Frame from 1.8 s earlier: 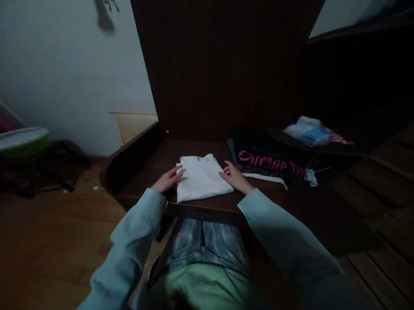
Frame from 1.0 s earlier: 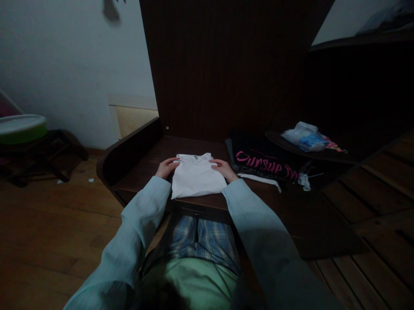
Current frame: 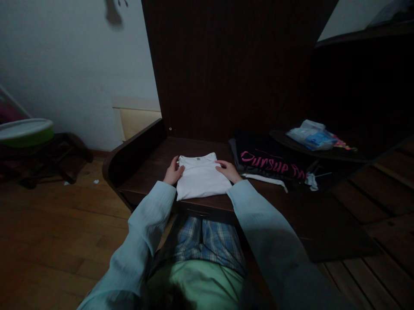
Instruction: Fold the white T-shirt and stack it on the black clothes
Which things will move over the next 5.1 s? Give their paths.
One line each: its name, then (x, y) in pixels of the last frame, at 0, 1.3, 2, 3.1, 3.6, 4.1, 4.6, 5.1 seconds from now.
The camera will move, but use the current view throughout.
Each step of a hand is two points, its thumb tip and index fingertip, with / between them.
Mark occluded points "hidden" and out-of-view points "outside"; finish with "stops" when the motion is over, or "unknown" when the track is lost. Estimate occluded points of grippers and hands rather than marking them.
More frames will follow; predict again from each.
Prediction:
left hand: (183, 168)/(179, 157) (185, 160)/(182, 164) (178, 161)/(172, 154) (182, 172)/(182, 159) (183, 168)/(183, 162) (182, 169)/(180, 161) (181, 162)/(180, 157) (182, 163)/(181, 159)
right hand: (216, 169)/(214, 163) (214, 161)/(215, 155) (217, 164)/(217, 160) (216, 175)/(219, 167) (217, 173)/(219, 166) (218, 172)/(220, 166) (217, 168)/(216, 163) (215, 165)/(213, 161)

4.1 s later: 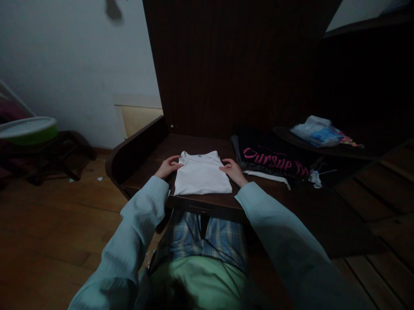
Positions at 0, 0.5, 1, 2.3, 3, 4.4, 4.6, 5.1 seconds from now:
right hand: (220, 169)/(222, 163) (219, 165)/(218, 160) (217, 162)/(215, 158) (217, 165)/(214, 155) (222, 174)/(221, 168) (221, 172)/(222, 166) (222, 171)/(224, 165) (225, 177)/(224, 167)

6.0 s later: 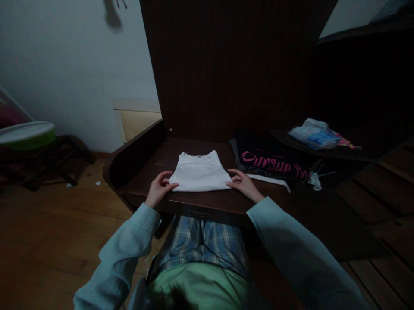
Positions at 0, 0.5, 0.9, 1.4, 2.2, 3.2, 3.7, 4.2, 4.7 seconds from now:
white T-shirt: (200, 172) (201, 179) (201, 180) (201, 179) (200, 180) (199, 183) (200, 171) stops
left hand: (178, 185)/(173, 173) (177, 194)/(178, 176) (183, 160)/(179, 154) (184, 161)/(182, 153) (182, 164)/(183, 157) (184, 173)/(179, 161) (183, 159)/(181, 150) (180, 172)/(184, 169) (181, 180)/(182, 177)
right hand: (227, 184)/(227, 171) (228, 185)/(225, 172) (217, 165)/(217, 159) (217, 165)/(214, 159) (215, 167)/(215, 159) (213, 175)/(216, 167) (216, 161)/(214, 151) (222, 171)/(215, 167) (218, 183)/(213, 180)

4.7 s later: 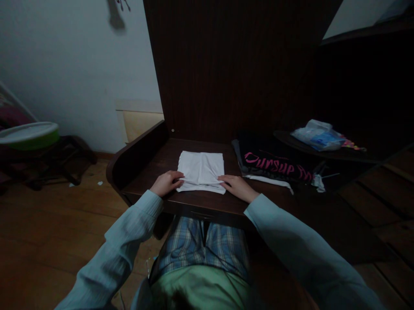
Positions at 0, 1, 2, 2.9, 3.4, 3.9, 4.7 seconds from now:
left hand: (183, 181)/(184, 177) (180, 180)/(180, 183) (188, 158)/(188, 155) (175, 156)/(176, 157) (199, 162)/(202, 157) (187, 162)/(183, 156) (179, 198)/(188, 187)
right hand: (221, 184)/(216, 181) (225, 183)/(220, 181) (213, 158)/(214, 153) (223, 158)/(221, 158) (203, 162)/(201, 156) (217, 163)/(221, 157) (227, 203)/(219, 190)

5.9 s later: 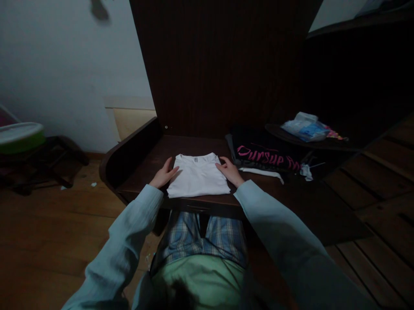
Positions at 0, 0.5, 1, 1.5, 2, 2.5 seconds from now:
white T-shirt: (198, 176) (199, 170) (264, 122) (263, 142) (256, 145) (269, 144)
left hand: (179, 167)/(172, 158) (184, 165)/(186, 158) (240, 121)/(245, 109) (251, 144)/(247, 138) (248, 147)/(243, 143) (249, 149)/(244, 145)
right hand: (216, 165)/(219, 159) (212, 168)/(211, 154) (281, 124)/(283, 112) (279, 138)/(283, 127) (262, 144)/(265, 140) (232, 136)/(237, 128)

